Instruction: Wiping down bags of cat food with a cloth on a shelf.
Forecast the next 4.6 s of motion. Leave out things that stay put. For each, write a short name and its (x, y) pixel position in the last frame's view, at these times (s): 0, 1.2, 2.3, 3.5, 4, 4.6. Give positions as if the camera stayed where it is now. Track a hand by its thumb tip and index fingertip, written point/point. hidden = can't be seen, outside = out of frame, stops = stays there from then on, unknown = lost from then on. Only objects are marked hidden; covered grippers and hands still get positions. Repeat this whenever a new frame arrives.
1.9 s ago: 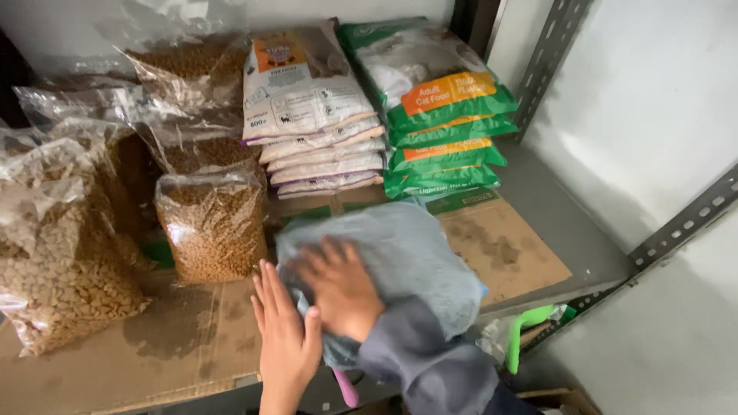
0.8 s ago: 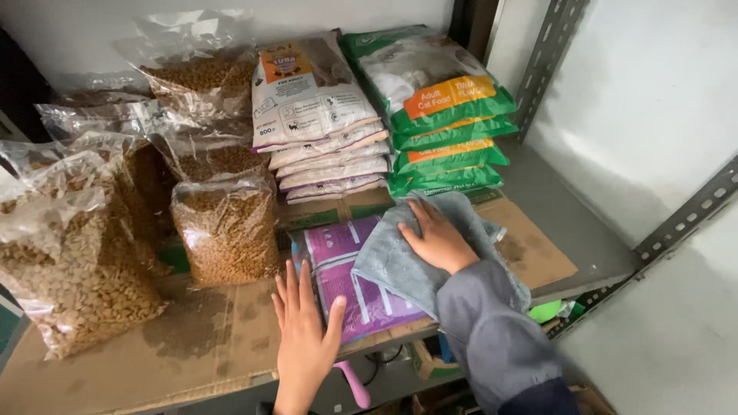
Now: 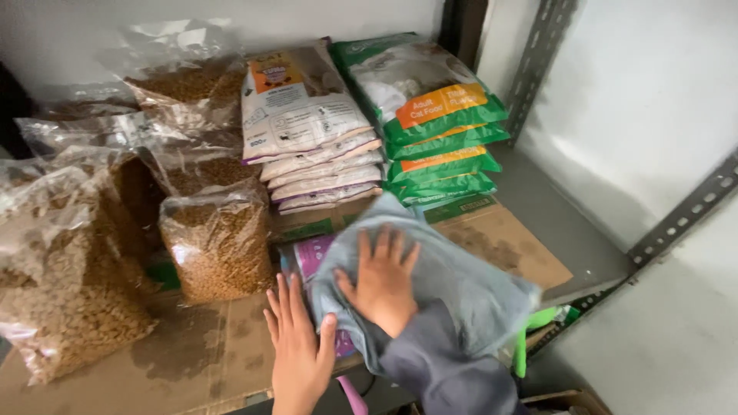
light blue-grey cloth: (421, 286) (471, 294) (450, 317) (455, 258) (357, 240) (367, 285)
purple and blue cat food bag: (363, 288) (379, 288) (351, 288) (354, 282) (342, 291) (338, 276)
left hand: (330, 314)/(293, 278) (328, 335)/(308, 286) (417, 362)/(383, 269) (322, 306)/(278, 277) (297, 312)/(255, 284) (290, 319)/(257, 283)
right hand: (333, 273)/(362, 233) (448, 301)/(436, 260) (419, 305)/(406, 276) (372, 248)/(386, 212) (259, 286)/(278, 254) (312, 355)/(295, 308)

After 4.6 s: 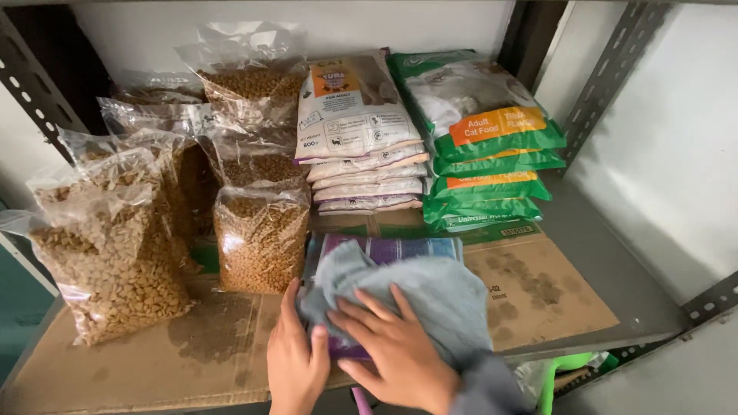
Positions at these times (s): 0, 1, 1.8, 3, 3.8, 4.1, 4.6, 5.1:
light blue-grey cloth: (404, 302) (421, 248) (430, 260) (472, 309) (442, 330) (525, 318) (408, 344) (501, 342)
purple and blue cat food bag: (375, 288) (380, 306) (393, 333) (395, 334) (421, 308) (412, 315) (427, 307) (409, 325)
left hand: (324, 324)/(295, 283) (364, 339)/(337, 276) (341, 326)/(330, 281) (347, 325)/(318, 278) outside/(386, 358) outside/(395, 360) outside/(359, 373) (346, 373)/(387, 354)
right hand: (341, 365)/(330, 315) (399, 251)/(361, 236) (359, 278)/(364, 254) (373, 338)/(390, 272) (398, 414)/(388, 366) (480, 348)/(478, 304) outside/(364, 381) (490, 380)/(489, 364)

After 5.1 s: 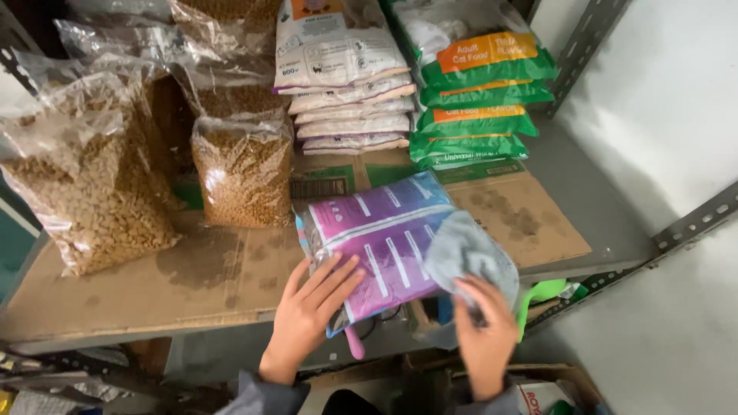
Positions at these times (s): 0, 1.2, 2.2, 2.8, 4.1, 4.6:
light blue-grey cloth: (470, 263) (576, 243) (451, 220) (450, 217) (445, 240) (440, 260)
purple and blue cat food bag: (383, 248) (412, 225) (395, 220) (394, 216) (382, 239) (375, 263)
left hand: (323, 292)/(361, 274) (378, 251)/(364, 208) (361, 246)/(358, 206) (361, 251)/(354, 205) (354, 274)/(341, 228) (348, 283)/(344, 243)
right hand: (458, 297)/(457, 283) (573, 255)/(597, 238) (407, 218)/(407, 205) (403, 219)/(405, 203) (395, 241)/(395, 219) (400, 257)/(394, 229)

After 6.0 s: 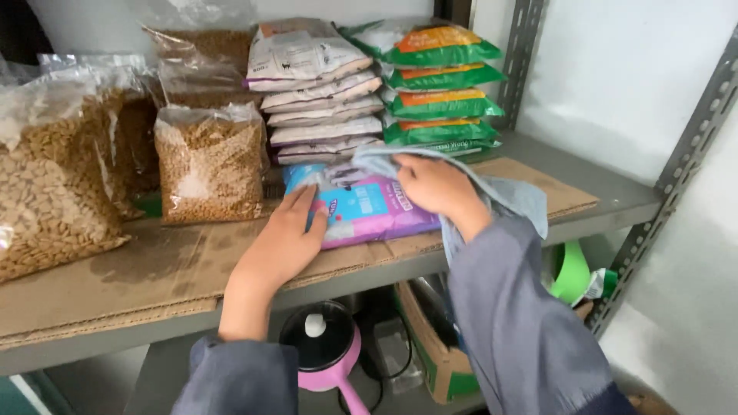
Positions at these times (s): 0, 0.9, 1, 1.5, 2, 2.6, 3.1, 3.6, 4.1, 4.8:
light blue-grey cloth: (461, 184) (397, 179) (408, 177) (438, 204) (481, 190) (380, 178) (409, 172) (457, 163) (415, 207) (404, 212)
purple and blue cat food bag: (375, 205) (375, 222) (374, 220) (372, 224) (385, 205) (373, 217) (374, 212) (381, 202) (378, 226) (393, 183)
left hand: (323, 209)/(314, 187) (337, 210)/(301, 181) (339, 209)/(302, 181) (320, 202)/(312, 188) (314, 200)/(310, 180) (314, 204)/(307, 204) (312, 202)/(306, 192) (318, 202)/(312, 185) (315, 207)/(311, 182) (313, 211)/(309, 199)
right hand: (397, 170)/(388, 161) (332, 190)/(337, 197) (352, 175)/(358, 184) (394, 206)/(383, 203) (431, 172)/(436, 167) (327, 196)/(321, 183) (322, 170)/(339, 167) (402, 152)/(430, 160) (373, 230)/(354, 198) (327, 227)/(335, 201)

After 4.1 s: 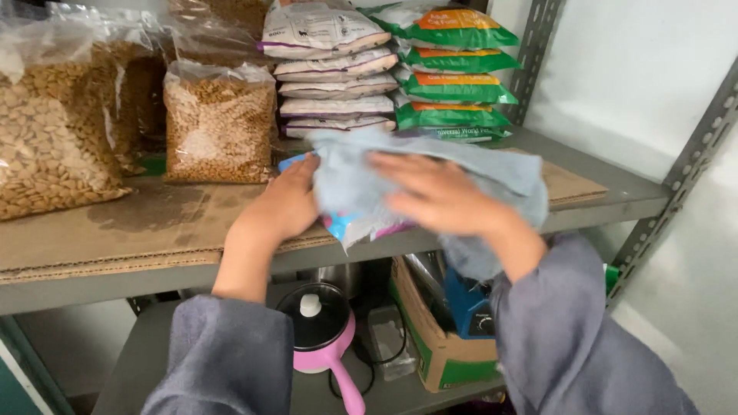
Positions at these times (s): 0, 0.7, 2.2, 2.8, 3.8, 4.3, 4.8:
light blue-grey cloth: (429, 179) (416, 187) (443, 173) (436, 178) (503, 190) (519, 128) hidden
purple and blue cat food bag: (386, 205) (404, 161) (379, 183) (406, 167) (396, 157) (378, 137) hidden
left hand: (325, 179)/(321, 157) (323, 183)/(318, 173) (363, 210)/(360, 181) (326, 177)/(344, 166) (330, 155)/(330, 161) (253, 128)/(269, 125) (247, 132)/(216, 116)
right hand: (387, 198)/(366, 169) (337, 198)/(347, 172) (394, 191)/(383, 155) (361, 190)/(364, 156) (480, 169)/(493, 150) (459, 106)/(529, 109) unknown

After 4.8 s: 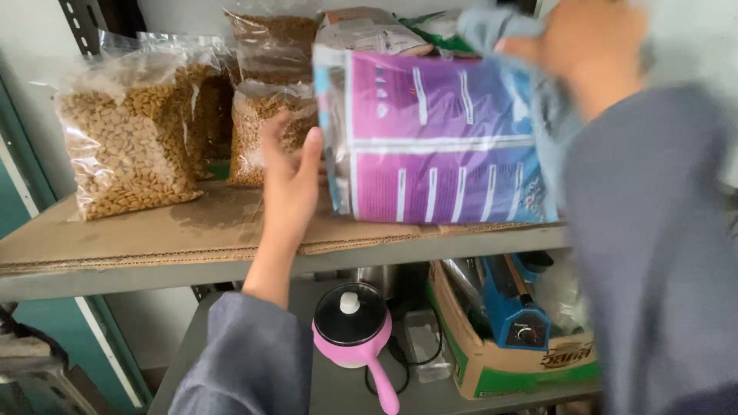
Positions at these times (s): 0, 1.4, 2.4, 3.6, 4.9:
light blue-grey cloth: hidden (449, 161) (458, 161) (474, 167) (445, 160)
purple and blue cat food bag: hidden (418, 177) (418, 174) (428, 180) (448, 181)
left hand: (315, 133)/(289, 119) (355, 165)/(357, 167) (355, 169)/(357, 163) (378, 169)/(368, 165) (377, 157)/(357, 150)

